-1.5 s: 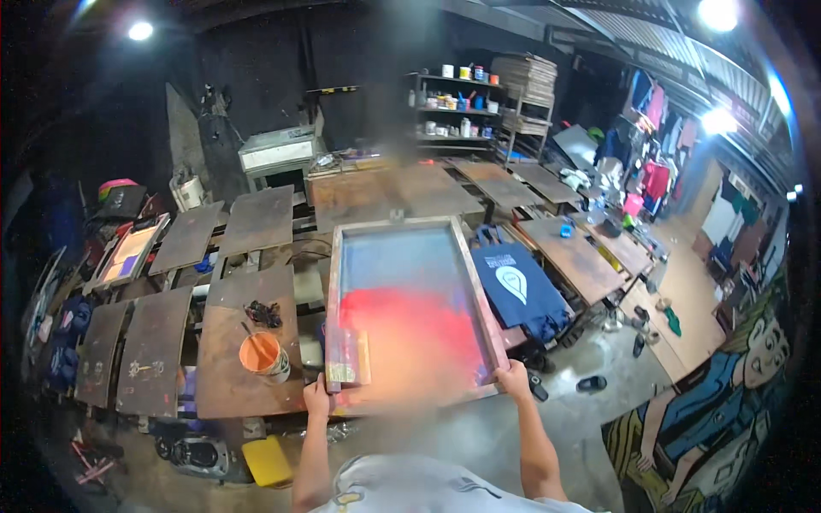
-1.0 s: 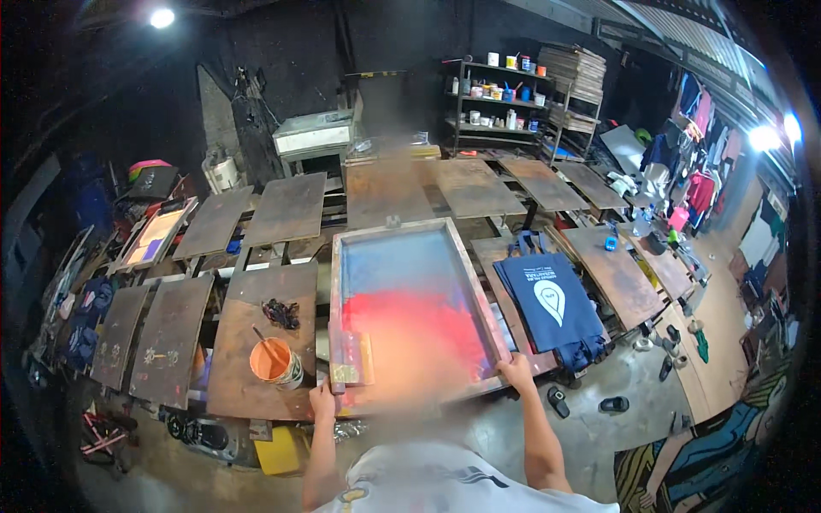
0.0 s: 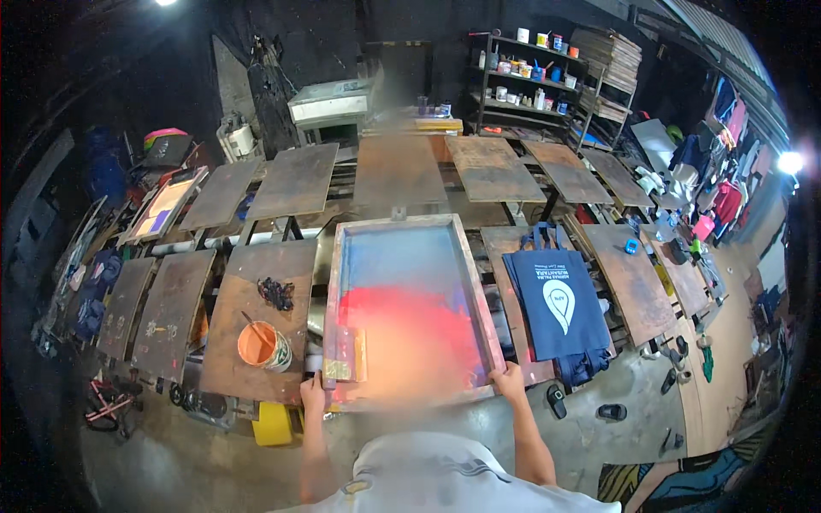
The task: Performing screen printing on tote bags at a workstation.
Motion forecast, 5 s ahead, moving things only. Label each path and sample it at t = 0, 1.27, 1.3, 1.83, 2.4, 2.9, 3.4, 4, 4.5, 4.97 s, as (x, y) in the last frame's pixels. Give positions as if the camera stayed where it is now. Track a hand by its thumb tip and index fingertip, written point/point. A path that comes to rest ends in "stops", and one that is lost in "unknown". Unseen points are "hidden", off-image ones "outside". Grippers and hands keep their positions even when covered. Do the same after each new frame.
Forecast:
tub of orange ink: (264, 348) (264, 348) (264, 348) (264, 348) (264, 348) (264, 348) (264, 348) (267, 345) (261, 350) (288, 357)
ink stirring stick: (254, 327) (254, 327) (254, 327) (254, 327) (254, 327) (254, 327) (254, 327) (256, 322) (277, 331) (297, 340)
left hand: (317, 371)/(322, 382) (312, 382)/(313, 385) (314, 382)/(313, 385) (337, 372)/(324, 369) (339, 368)/(327, 362) (344, 366)/(325, 368) (326, 383)/(320, 373) (266, 368)/(251, 350) (271, 369)/(258, 335) (294, 376)/(275, 343)
right hand: (492, 374)/(497, 373) (479, 377)/(486, 374) (480, 377)/(487, 374) (480, 371)/(485, 368) (482, 372)/(490, 369) (454, 345)/(472, 329) (337, 355)/(345, 341) (256, 318)/(257, 298) (279, 340)/(282, 336) (314, 366)/(323, 365)

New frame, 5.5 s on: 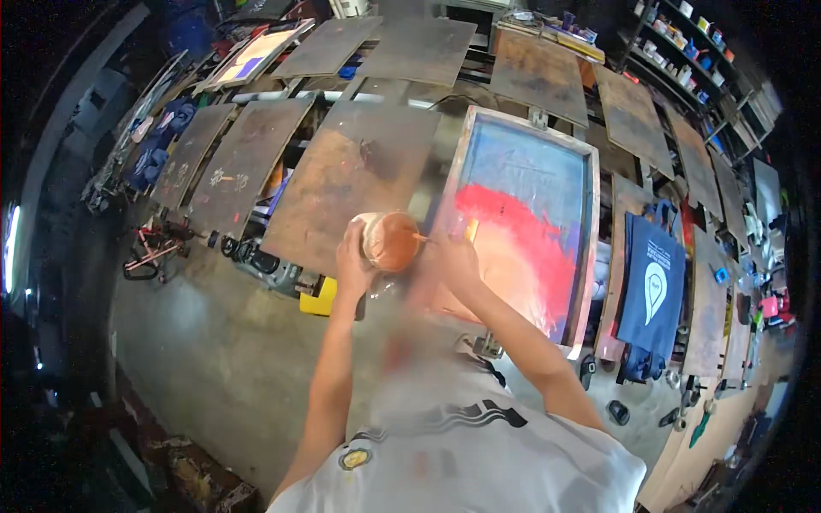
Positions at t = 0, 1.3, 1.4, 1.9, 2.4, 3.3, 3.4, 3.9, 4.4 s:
tub of orange ink: (387, 242) (357, 239) (356, 238) (357, 238) (357, 228) (338, 227) (343, 229) (359, 210) (358, 211)
ink stirring stick: (416, 237) hidden hidden (395, 271) (399, 229) hidden hidden hidden hidden
left hand: (383, 259)/(363, 223) (356, 263)/(339, 223) (355, 263)/(342, 219) (361, 267)/(347, 221) (358, 258)/(343, 211) (343, 262)/(341, 212) (347, 260)/(340, 211) (370, 241)/(352, 190) (367, 239)/(341, 194)
right hand: (430, 248)/(437, 248) (402, 242)/(411, 239) (396, 232)/(404, 231) (394, 271)/(415, 277) (405, 228)/(417, 227) (332, 211)/(328, 206) (339, 218)/(335, 213) (378, 197)/(375, 194) (384, 188)/(392, 189)

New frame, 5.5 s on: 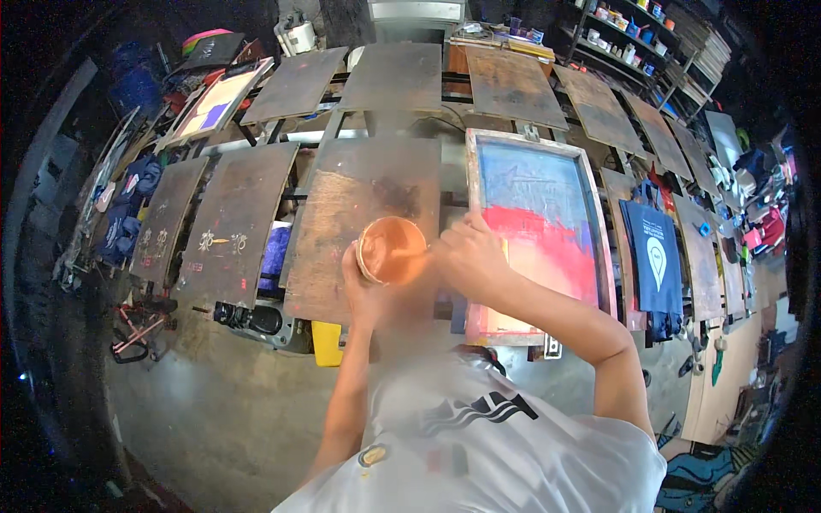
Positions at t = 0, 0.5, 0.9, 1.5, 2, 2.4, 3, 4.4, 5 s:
tub of orange ink: (391, 253) (387, 248) (399, 246) (377, 237) stops
ink stirring stick: (416, 251) (419, 243) (426, 241) (537, 259) (520, 310) (533, 310) (552, 311) (475, 247) (372, 223)
left hand: (396, 276)/(358, 246) (400, 269)/(357, 241) (434, 265)/(375, 240) (401, 255)/(359, 240) (460, 311)/(443, 298) (466, 307)/(451, 300) (460, 307)/(443, 303) (442, 309)/(446, 304) (431, 318)/(431, 313)
right hand: (441, 258)/(445, 256) (461, 244)/(466, 235) (472, 247)/(472, 249) (567, 277)/(558, 292) (548, 310)/(551, 308) (556, 313)/(560, 311) (566, 315)/(568, 309) (524, 250)/(522, 264) (433, 218)/(451, 217)

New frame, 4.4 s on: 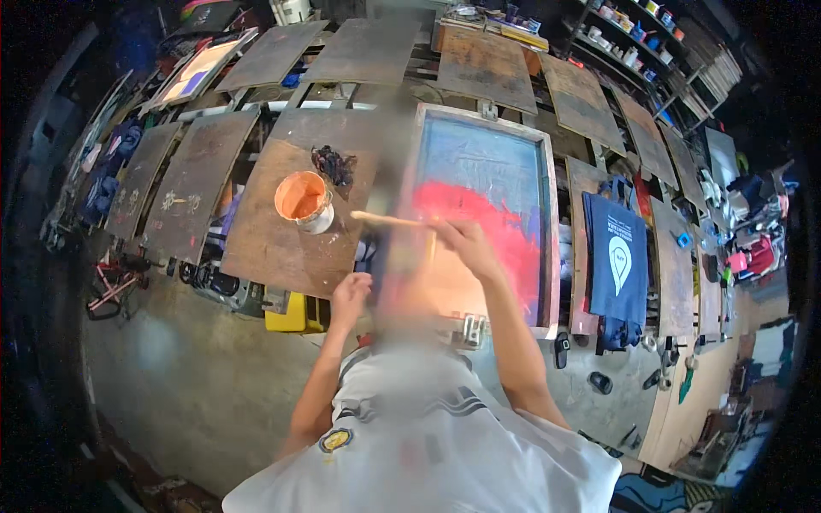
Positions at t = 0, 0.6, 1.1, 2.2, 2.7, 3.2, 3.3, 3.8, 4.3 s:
wooden squeegee: (409, 250) (409, 250) (416, 248) (438, 319) (433, 318) (431, 305) (432, 307) (432, 311) (432, 297)
ink stirring stick: (391, 221) (297, 191) stops
left hand: (361, 282)/(368, 278) (349, 289)/(351, 284) (386, 286)/(386, 280) (429, 333)/(417, 309) (414, 325)/(409, 305) (414, 316)/(410, 298) (415, 320)/(410, 300) (411, 324)/(410, 303) (414, 310)/(411, 289)
right hand: (438, 227)/(439, 242) (349, 187)/(372, 189) (402, 280)/(421, 253) (466, 324)/(462, 317) (456, 320)/(455, 312) (455, 316)/(453, 302) (457, 320)/(454, 302) (458, 323)/(454, 301) (454, 313)/(456, 301)

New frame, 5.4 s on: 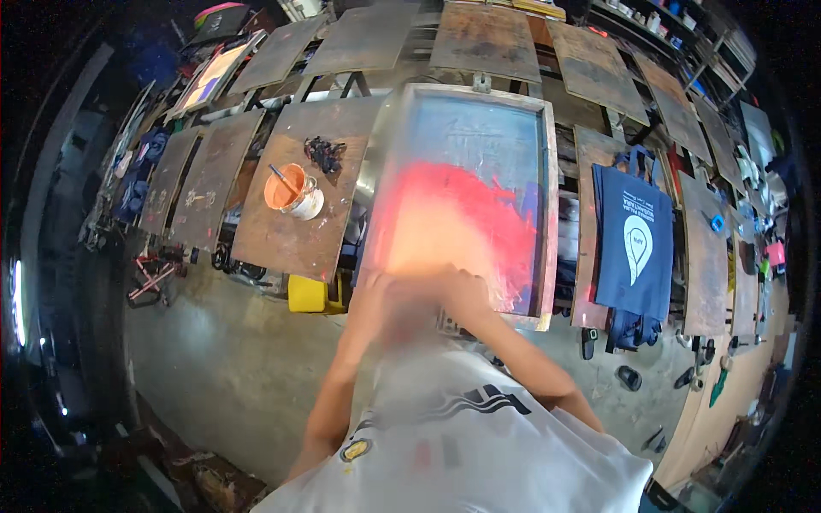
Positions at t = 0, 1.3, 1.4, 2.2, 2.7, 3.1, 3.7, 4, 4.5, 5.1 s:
wooden squeegee: (421, 285) (407, 272) (401, 287) (399, 263) (399, 269) (396, 266) (405, 264) (416, 246) (414, 271) (420, 268)
left hand: (397, 297)/(391, 279) (387, 279)/(389, 259) (380, 287)/(385, 267) (378, 266)/(387, 244) (374, 268)/(386, 249) (375, 271)/(384, 250) (383, 267)/(388, 246) (402, 247)/(398, 230) (390, 283)/(385, 261) (396, 278)/(393, 257)
right hand: (445, 292)/(445, 285) (434, 290)/(437, 282) (426, 307)/(428, 299) (415, 293)/(418, 287) (407, 298)/(414, 289) (409, 294)/(417, 285) (424, 289)/(429, 278) (443, 268)/(444, 262) (437, 286)/(438, 271) (439, 270)/(441, 255)

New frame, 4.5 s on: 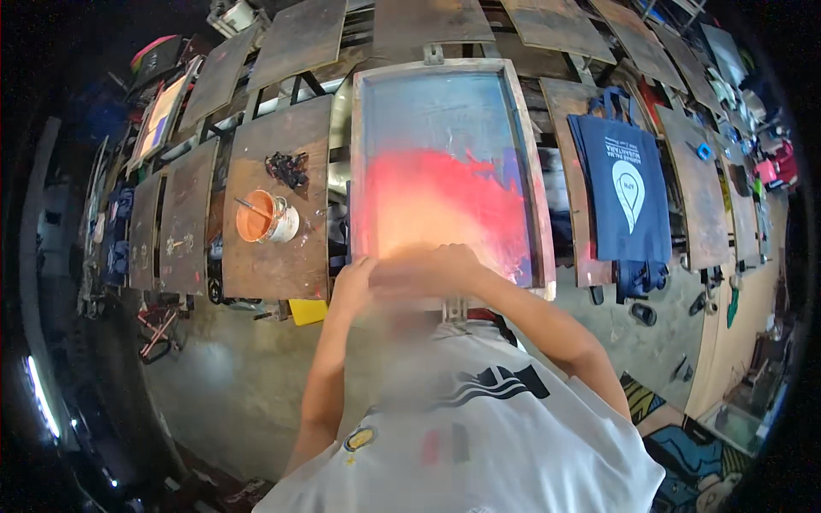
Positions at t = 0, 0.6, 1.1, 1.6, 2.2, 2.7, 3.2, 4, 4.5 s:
wooden squeegee: (407, 268) (412, 263) (413, 265) (406, 241) (406, 251) (406, 226) (410, 245) (397, 237) (414, 255)
left hand: (386, 286)/(376, 265) (390, 280)/(382, 260) (393, 287)/(382, 268) (382, 251)/(385, 233) (392, 271)/(380, 254) (385, 244)/(379, 226) (406, 271)/(392, 259) (391, 262)/(378, 253) (402, 278)/(392, 267)
right hand: (433, 278)/(431, 262) (432, 260)/(430, 244) (442, 283)/(432, 262) (437, 258)/(436, 240) (432, 266)/(438, 250) (436, 230)/(434, 222) (445, 232)/(440, 229) (427, 218)/(423, 217) (444, 239)/(442, 235)

